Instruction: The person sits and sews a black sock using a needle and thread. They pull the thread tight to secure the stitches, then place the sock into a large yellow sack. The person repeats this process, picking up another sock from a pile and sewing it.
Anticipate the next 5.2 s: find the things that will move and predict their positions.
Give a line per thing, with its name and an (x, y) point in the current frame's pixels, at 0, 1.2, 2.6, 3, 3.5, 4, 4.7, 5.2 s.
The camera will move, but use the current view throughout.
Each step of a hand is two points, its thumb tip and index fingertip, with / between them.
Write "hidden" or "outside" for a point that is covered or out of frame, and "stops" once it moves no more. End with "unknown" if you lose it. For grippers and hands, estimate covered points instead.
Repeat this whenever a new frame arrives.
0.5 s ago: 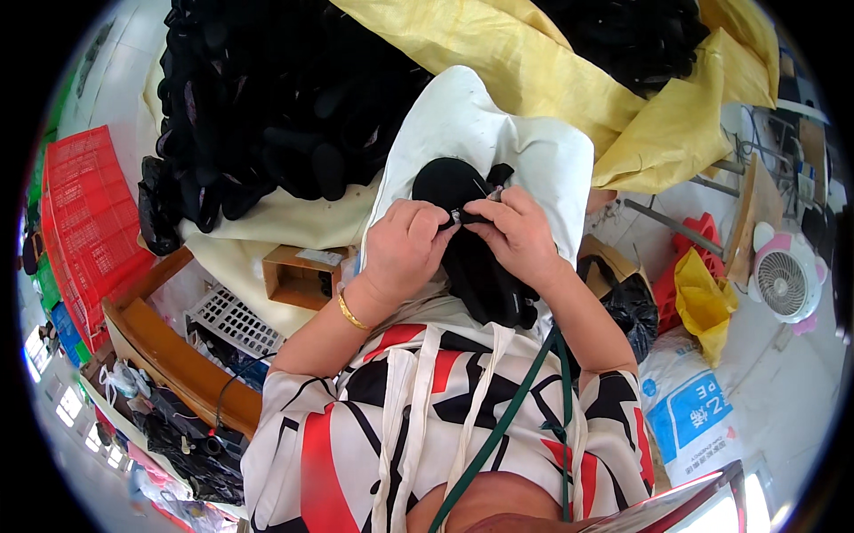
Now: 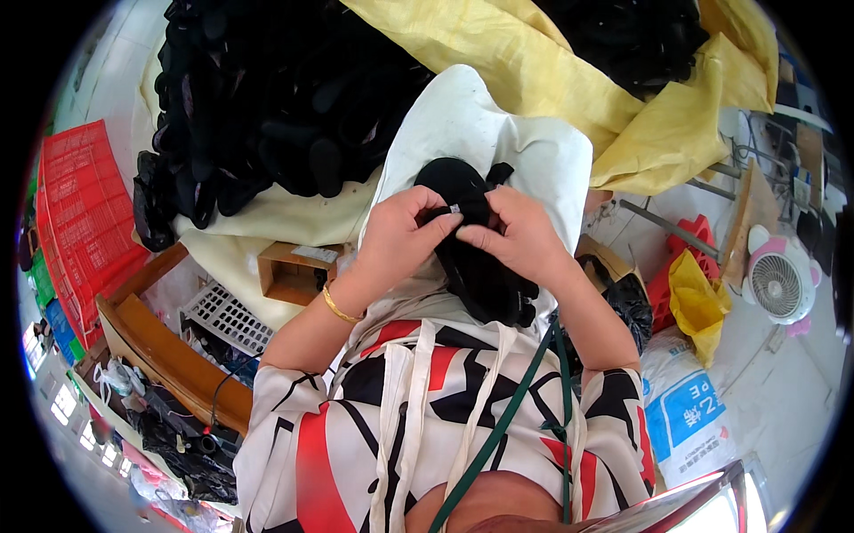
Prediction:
left hand: (453, 219)/(441, 215) (446, 201)/(436, 210) (451, 206)/(442, 215) (446, 205)/(442, 216) (446, 203)/(442, 214) (444, 201)/(442, 210) (453, 202)/(448, 213) (454, 199)/(448, 192)
right hand: (469, 228)/(485, 221) (541, 236)/(535, 238) (483, 234)/(483, 230) (473, 230)/(477, 226) (468, 231)/(471, 226) (466, 227)/(471, 221) (477, 175)/(475, 180) (578, 195)/(575, 197)

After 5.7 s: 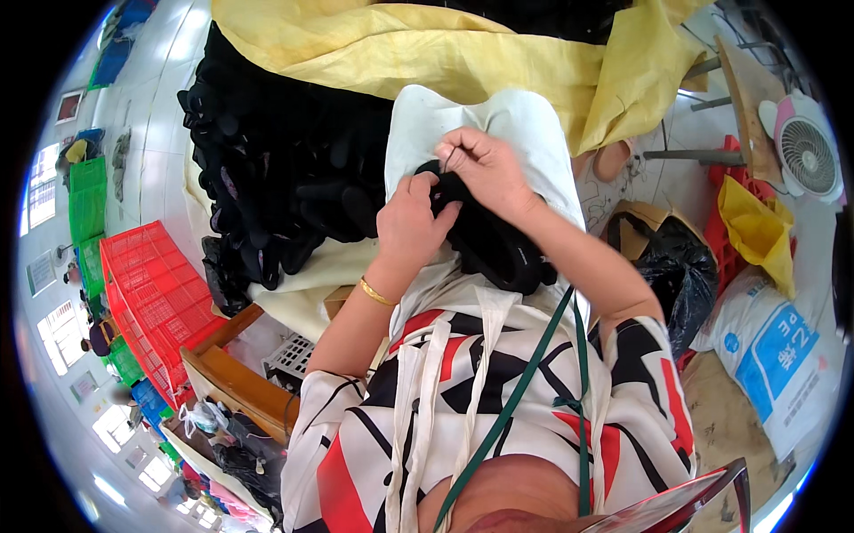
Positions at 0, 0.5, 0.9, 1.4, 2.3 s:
left hand: (452, 206)/(434, 181) (448, 180)/(455, 162) (459, 208)/(463, 187) (472, 222)/(463, 223) (458, 203)/(455, 208)
right hand: (449, 146)/(447, 148) (469, 170)/(461, 186) (542, 204)/(540, 196) (497, 236)/(497, 232) (508, 186)/(511, 186)

